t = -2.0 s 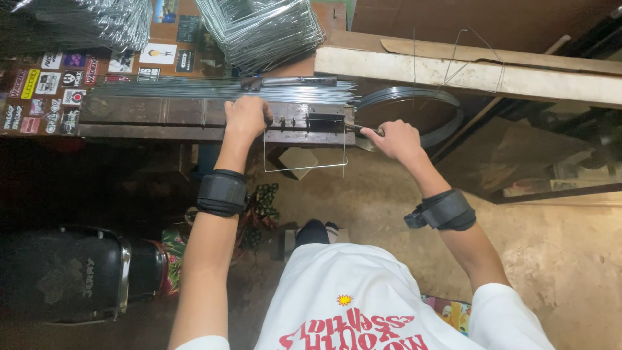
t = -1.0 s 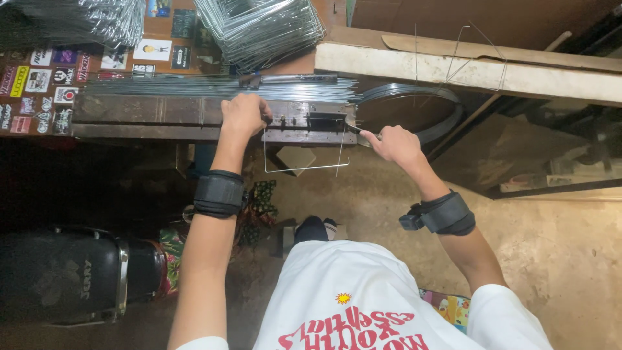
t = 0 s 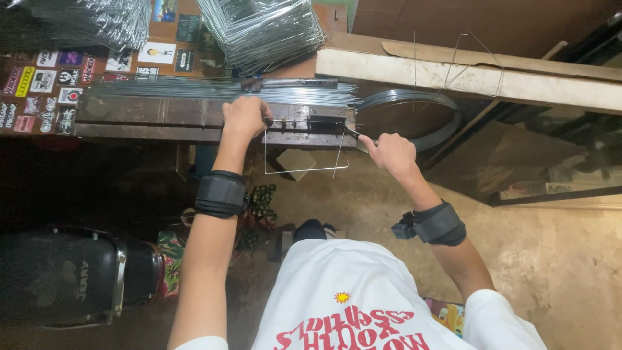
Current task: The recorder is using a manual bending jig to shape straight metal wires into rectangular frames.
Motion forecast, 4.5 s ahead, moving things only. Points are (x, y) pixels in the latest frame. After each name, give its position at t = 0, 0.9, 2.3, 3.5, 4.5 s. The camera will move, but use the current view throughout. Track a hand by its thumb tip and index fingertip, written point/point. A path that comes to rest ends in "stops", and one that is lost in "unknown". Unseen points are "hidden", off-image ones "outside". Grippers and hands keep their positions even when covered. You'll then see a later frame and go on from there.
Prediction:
bent rectangular wire frame: (303, 149) (304, 151) (302, 150) (310, 138) (310, 150)
dark metal bending rod: (371, 142) (376, 139) (357, 147) (363, 121) (309, 103)
left hand: (263, 127)/(268, 119) (262, 128)/(267, 121) (263, 128)/(266, 121) (272, 115)/(270, 112) (288, 117)/(287, 113)
right hand: (361, 138)/(384, 153) (363, 139)/(376, 144) (340, 156)/(341, 157) (350, 124)/(350, 125) (318, 115)/(321, 113)

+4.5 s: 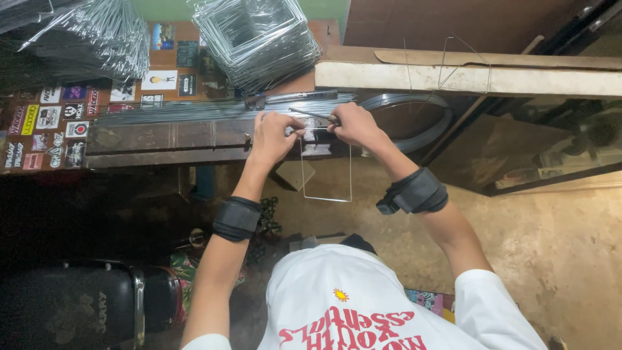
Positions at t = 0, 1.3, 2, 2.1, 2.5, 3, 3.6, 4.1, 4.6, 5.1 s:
dark metal bending rod: (321, 117) (367, 123) (372, 130) (372, 131) (374, 134) (369, 137) (382, 128) (380, 112) (375, 99) (367, 98)
right hand: (331, 127)/(333, 125) (358, 137)/(359, 131) (359, 136)/(360, 131) (358, 136)/(360, 132) (358, 138)/(359, 131) (356, 141)/(357, 131) (382, 131)/(377, 126) (367, 122)/(378, 116) (362, 121)/(370, 108) (363, 119)/(368, 106)

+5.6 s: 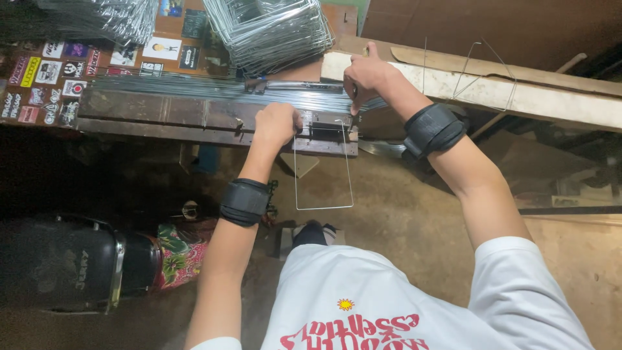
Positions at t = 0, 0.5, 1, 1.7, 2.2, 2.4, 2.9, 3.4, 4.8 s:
dark metal bending rod: (359, 93) (367, 100) (374, 106) (382, 121) (385, 131) (385, 134) (385, 134) (385, 131) (380, 151)
right hand: (357, 116)/(356, 101) (360, 122)/(369, 107) (364, 125)/(377, 114) (366, 128)/(380, 122) (367, 132)/(381, 133) (367, 134)/(380, 136) (365, 134)/(379, 137) (367, 133)/(383, 136) (365, 141)/(380, 156)

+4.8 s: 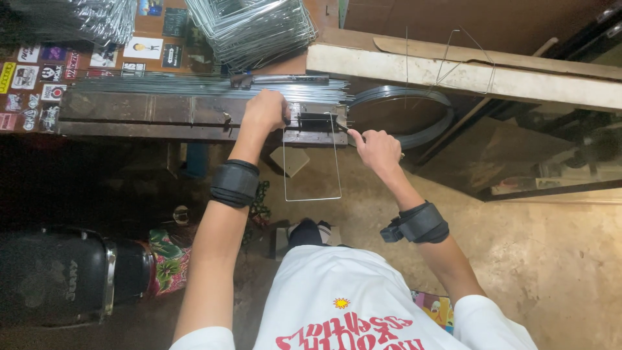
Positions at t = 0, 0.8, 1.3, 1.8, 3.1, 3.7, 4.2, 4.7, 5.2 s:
dark metal bending rod: (365, 139) (368, 135) (367, 133) (366, 140) (359, 142) (366, 136) (345, 160) (346, 168) (342, 161)
right hand: (350, 130)/(366, 144) (351, 130)/(367, 138) (351, 131)/(368, 137) (350, 133)/(364, 143) (348, 135)/(366, 154) (357, 138)/(366, 141) (332, 169)/(330, 143) (333, 174)/(336, 141) (333, 168)/(338, 139)

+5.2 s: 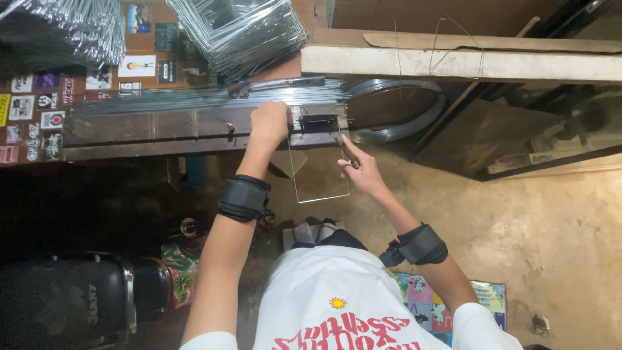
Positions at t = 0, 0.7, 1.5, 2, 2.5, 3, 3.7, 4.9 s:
bent rectangular wire frame: (318, 158) (317, 159) (316, 156) (323, 117) (317, 100) (319, 105) (311, 114) (309, 115)
dark metal bending rod: (348, 155) (344, 160) (342, 169) (358, 131) (352, 104) (351, 101) (348, 109) (354, 107)
left hand: (283, 121)/(288, 122) (282, 126)/(289, 122) (292, 122)/(290, 119) (283, 91)/(293, 74) (288, 58)/(267, 81) (292, 70)/(275, 90) (288, 82)/(284, 83) (271, 80)/(277, 94)
right hand: (340, 163)/(342, 134) (338, 164)/(339, 139) (336, 163)/(339, 138) (351, 119)/(354, 98) (345, 97)/(343, 78) (342, 98)/(339, 84) (341, 107)/(337, 92) (336, 104)/(334, 93)

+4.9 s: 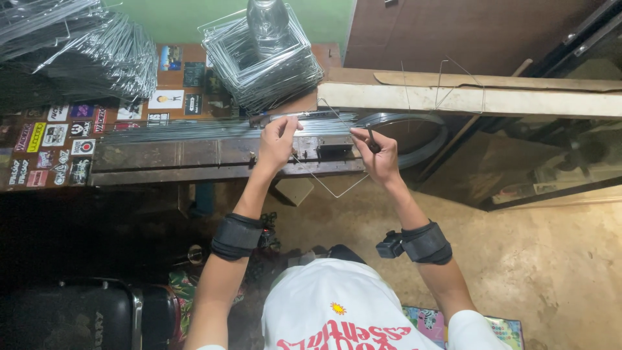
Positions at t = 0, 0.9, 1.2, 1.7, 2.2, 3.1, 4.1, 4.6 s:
bent rectangular wire frame: (329, 149) (329, 152) (331, 152) (320, 133) (313, 115) (321, 116) (323, 136) (319, 114)
dark metal bending rod: (372, 142) (368, 145) (374, 144) (391, 131) (367, 149) (353, 150) (348, 139) (351, 149)
left hand: (295, 117)/(299, 129) (296, 126)/(300, 127) (291, 129)/(299, 124) (274, 121)/(279, 110) (267, 116)/(269, 104) (275, 120)/(281, 108) (278, 142)/(294, 124) (271, 120)/(276, 109)
right hand: (355, 139)/(353, 129) (357, 148)/(349, 136) (362, 144)/(354, 134) (374, 133)/(374, 124) (344, 151)/(354, 124) (344, 151)/(357, 145) (357, 164)/(356, 113) (346, 164)/(340, 142)

